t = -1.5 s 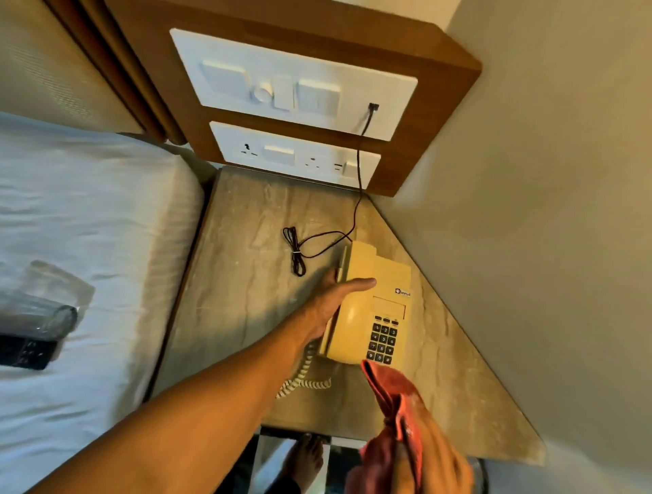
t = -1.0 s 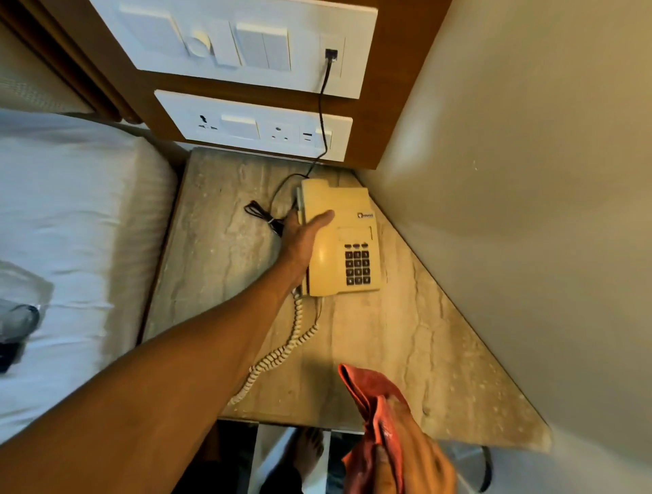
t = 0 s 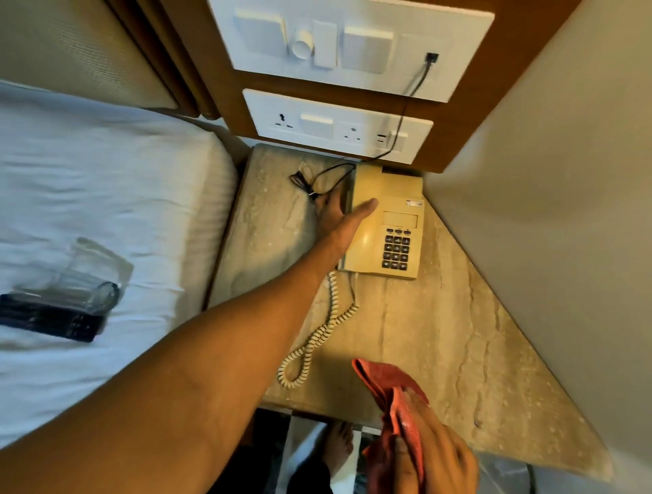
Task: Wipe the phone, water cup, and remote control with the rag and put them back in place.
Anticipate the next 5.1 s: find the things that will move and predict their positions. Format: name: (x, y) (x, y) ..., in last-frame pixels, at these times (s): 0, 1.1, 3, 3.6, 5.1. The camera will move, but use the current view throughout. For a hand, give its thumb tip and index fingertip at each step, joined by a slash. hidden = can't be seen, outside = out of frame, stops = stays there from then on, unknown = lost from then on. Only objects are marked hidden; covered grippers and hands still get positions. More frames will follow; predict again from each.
red rag: hidden (172, 302) (218, 338) (322, 299) (226, 314)
clear drinking glass: (71, 292) (109, 265) (224, 226) (275, 187) (282, 187)
black remote control: (51, 319) (51, 319) (51, 319) (51, 319) (228, 299)

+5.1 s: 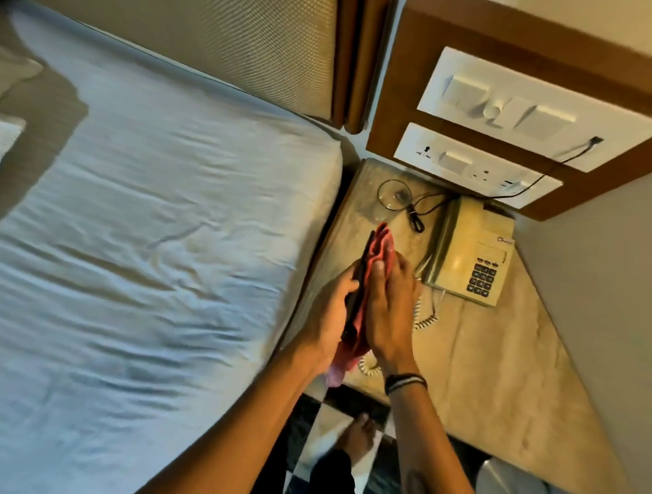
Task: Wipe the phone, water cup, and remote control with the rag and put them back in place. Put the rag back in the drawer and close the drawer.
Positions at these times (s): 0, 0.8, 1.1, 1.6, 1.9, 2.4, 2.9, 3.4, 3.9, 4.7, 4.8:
red rag: (367, 300) (395, 314) (386, 305) (365, 291) (412, 345) (414, 367) (405, 460) (346, 443) (331, 430) (347, 422) (345, 420)
black remote control: (358, 288) (353, 278) (374, 304) (370, 268) (348, 246) (348, 239) (344, 246) stops
wooden drawer: hidden hidden hidden hidden hidden hidden hidden hidden (367, 399) (346, 432) (346, 432)
left hand: (355, 278)/(379, 266) (360, 280)/(371, 275) (360, 243)/(405, 285) (357, 239)/(385, 289) (362, 267)/(341, 243) (357, 253)/(332, 223) (361, 323)/(343, 283) (360, 346)/(354, 301) stops
right hand: (380, 263)/(384, 241) (397, 302)/(406, 270) (399, 283)/(413, 247) (351, 324)/(364, 283) (433, 326)/(431, 315) (435, 345)/(429, 334) (442, 422)/(442, 425) (357, 396)/(370, 402) (354, 394)/(354, 408) (317, 421)/(331, 405) (316, 428)/(328, 405)

